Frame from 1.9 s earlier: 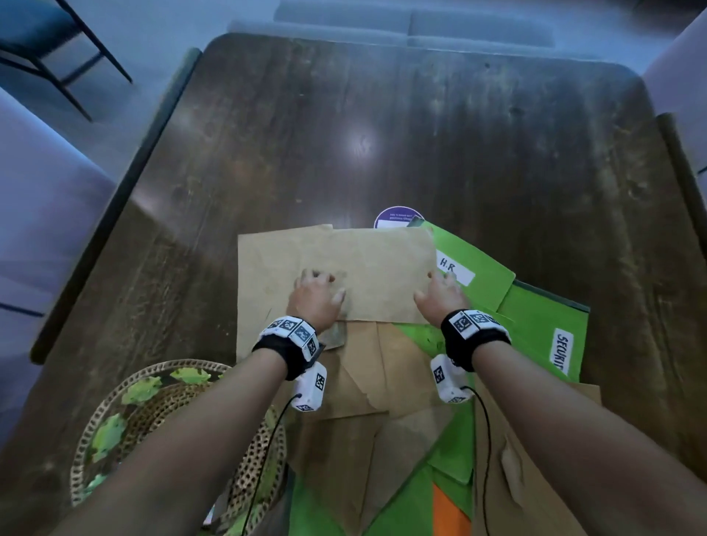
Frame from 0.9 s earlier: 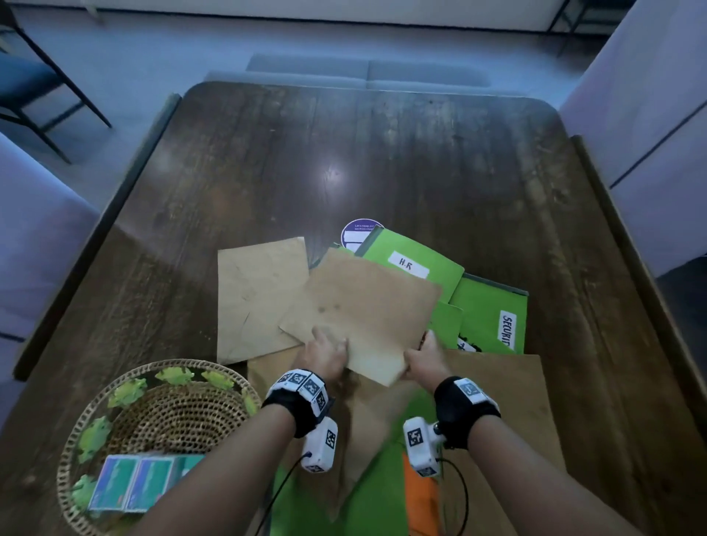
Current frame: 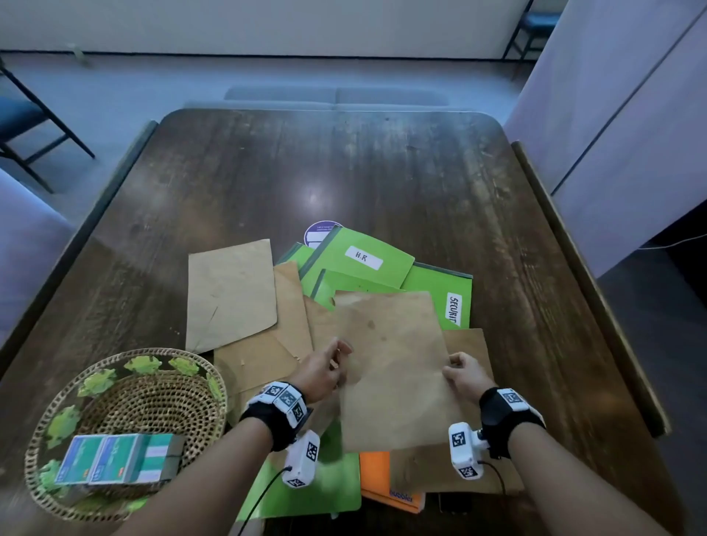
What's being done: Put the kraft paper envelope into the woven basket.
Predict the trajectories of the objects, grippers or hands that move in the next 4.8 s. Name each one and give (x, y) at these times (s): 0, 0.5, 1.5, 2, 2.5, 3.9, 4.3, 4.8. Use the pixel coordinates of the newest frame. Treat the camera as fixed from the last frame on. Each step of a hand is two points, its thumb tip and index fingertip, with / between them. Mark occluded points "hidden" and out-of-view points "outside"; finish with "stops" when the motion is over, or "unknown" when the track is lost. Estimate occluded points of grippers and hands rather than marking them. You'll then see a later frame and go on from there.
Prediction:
stained kraft paper envelope: (395, 368) (440, 403) (457, 374) (457, 374) (457, 374) hidden hidden hidden
pale kraft paper envelope: (231, 294) (231, 294) (231, 294) (235, 293) (236, 293) (444, 407) (443, 380) (443, 380)
brown kraft paper envelope: (271, 343) (271, 343) (271, 343) (271, 343) (271, 343) (271, 343) (271, 343) (260, 322)
left hand: (345, 369)/(351, 356) (393, 403)/(393, 391) (273, 328)/(272, 331) (210, 300)/(198, 302) (190, 310)/(195, 309) (394, 410)/(389, 409) (313, 344)/(309, 350) (226, 323)/(211, 323)
right hand: (444, 374)/(443, 368) (497, 411)/(495, 407) (331, 327)/(330, 330) (261, 297)/(274, 292) (267, 293)/(266, 293) (493, 410)/(500, 404) (403, 345)/(403, 342) (299, 316)/(309, 309)

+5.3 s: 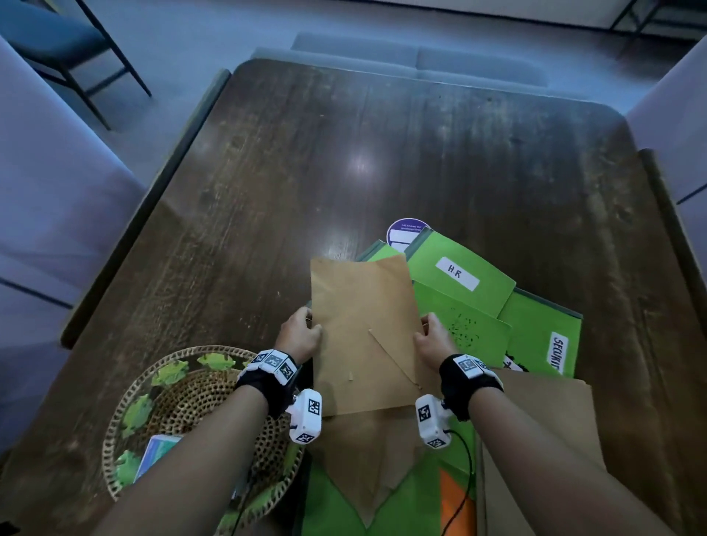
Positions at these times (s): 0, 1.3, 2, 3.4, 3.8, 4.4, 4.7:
brown kraft paper envelope: (365, 335) (520, 456) (513, 448) (555, 430) (555, 430) (555, 430) hidden
kraft paper envelope with pale flap: (370, 442) (370, 442) (370, 442) (390, 402) (425, 405) (522, 423) (571, 461)
left hand: (318, 327)/(317, 325) (481, 439)/(465, 424) (479, 437)/(465, 428) (348, 368)/(333, 359) (382, 369)/(376, 357) (456, 397)/(453, 384) (503, 431)/(499, 419)
right hand: (416, 335)/(416, 325) (601, 473)/(598, 464) (593, 465)/(599, 450) (436, 416)/(445, 413) (477, 405)/(478, 397) (558, 413)/(552, 414) (608, 443)/(604, 444)

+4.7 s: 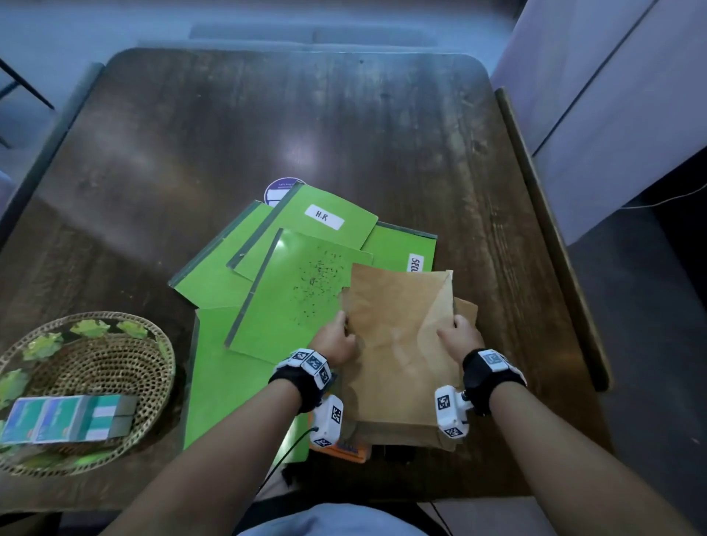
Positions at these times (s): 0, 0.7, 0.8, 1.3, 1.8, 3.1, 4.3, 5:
kraft paper envelope with pale flap: (400, 345) (390, 356) (389, 356) (381, 333) (313, 261) (297, 269) (57, 283) (86, 309)
left hand: (350, 335)/(351, 328) (354, 344)/(333, 331) (353, 346)/(334, 330) (344, 332)/(338, 323) (259, 270)/(265, 259) (241, 280)/(248, 260) outside (18, 324)/(16, 318)
right hand: (443, 330)/(442, 332) (432, 341)/(439, 337) (432, 340)/(435, 338) (431, 318)/(424, 309) (364, 270)/(358, 254) (336, 282)/(333, 283) (99, 311)/(101, 298) (123, 329)/(123, 312)

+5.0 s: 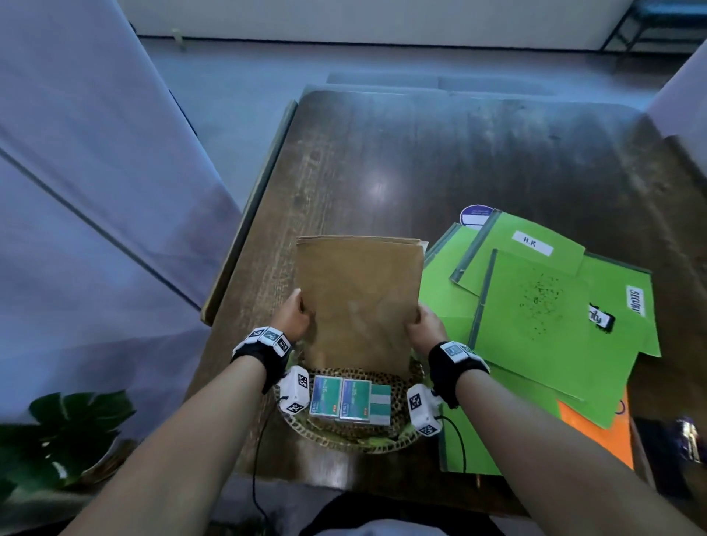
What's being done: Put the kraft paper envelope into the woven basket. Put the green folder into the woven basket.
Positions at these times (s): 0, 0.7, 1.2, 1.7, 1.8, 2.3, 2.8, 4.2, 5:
speckled green folder: (532, 323) (532, 323) (532, 323) (532, 323) (532, 323) (532, 323) (534, 317) (367, 311) (365, 315)
left hand: (310, 310)/(309, 305) (305, 320)/(308, 316) (307, 321)/(307, 315) (353, 312)/(349, 313) (381, 310)/(376, 314) (508, 310)/(493, 312) (492, 311)/(481, 302) (322, 322)/(307, 311) (318, 331)/(305, 309)
right hand: (409, 325)/(400, 310) (410, 334)/(406, 329) (400, 338)/(410, 323) (419, 332)/(422, 326) (442, 330)/(440, 330) (560, 336)/(563, 338) (579, 330)/(595, 321) (407, 326)/(417, 303) (414, 333)/(418, 311)

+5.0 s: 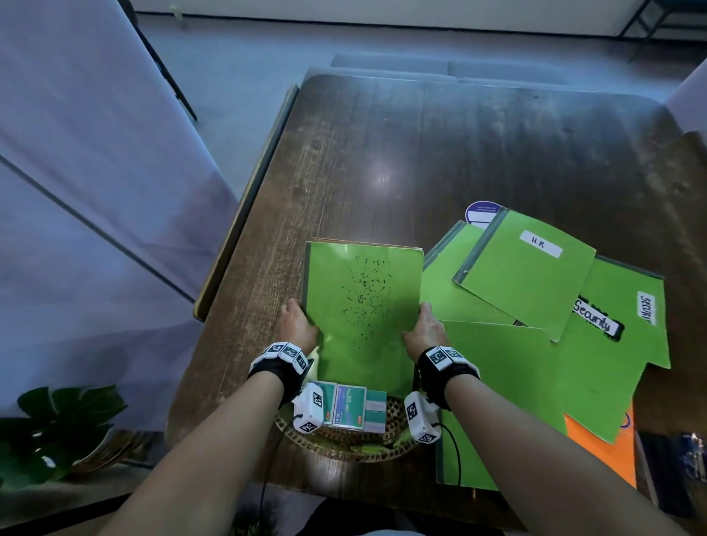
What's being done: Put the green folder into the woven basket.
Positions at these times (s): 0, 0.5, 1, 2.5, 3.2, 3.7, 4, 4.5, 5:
speckled green folder: (362, 315) (363, 316) (344, 308) (344, 308) (344, 308) hidden hidden hidden hidden
green folder labelled H.R: (527, 272) (527, 272) (527, 272) (509, 224) (372, 294) (362, 317) stops
left hand: (313, 332)/(299, 309) (348, 302)/(343, 292) (505, 264)/(489, 260) (450, 228)/(443, 219) (317, 305)/(304, 299) (307, 328)/(299, 322) (307, 328)/(297, 316) (307, 329)/(294, 314) (372, 300)/(367, 293)
right hand: (413, 337)/(418, 314) (428, 321)/(440, 304) (549, 297)/(554, 299) (563, 248)/(577, 221) (426, 310)/(435, 294) (420, 328)/(423, 319) (422, 329)/(425, 316) (415, 332)/(422, 320) (450, 323)/(458, 308)

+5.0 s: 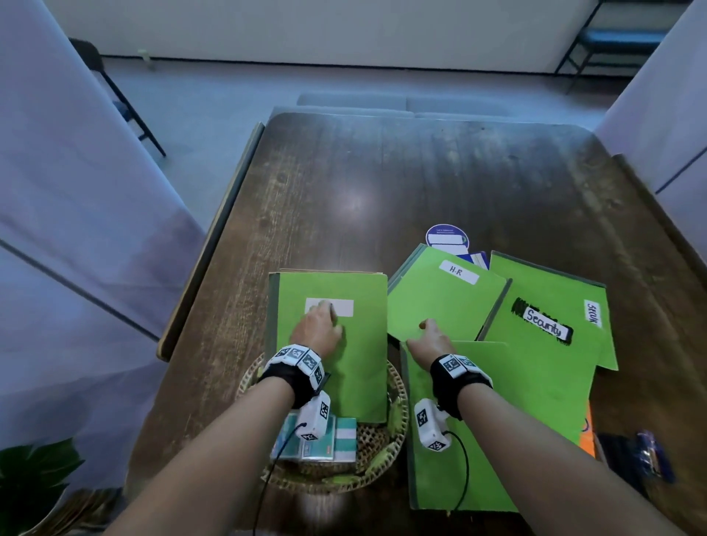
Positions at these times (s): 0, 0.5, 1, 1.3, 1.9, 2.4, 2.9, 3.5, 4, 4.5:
plain green folder: (466, 422) (474, 421) (483, 415) (489, 412) (462, 352) (359, 331) (333, 347) (331, 344) (333, 343) (326, 333)
left hand: (338, 325)/(333, 319) (430, 349)/(411, 341) (435, 356)/(411, 344) (444, 357)/(421, 345) (418, 302)/(404, 284) (306, 298)/(300, 292) (283, 328)/(272, 318) (277, 342)/(266, 332) (297, 338)/(294, 332) (436, 310)/(425, 311)
right hand: (414, 343)/(422, 327) (507, 366)/(521, 352) (517, 367)/(530, 357) (527, 367)/(540, 354) (515, 321)/(521, 290) (408, 305)/(407, 295) (384, 335)/(385, 317) (388, 353)/(389, 340) (382, 348)/(388, 341) (470, 328)/(474, 333)

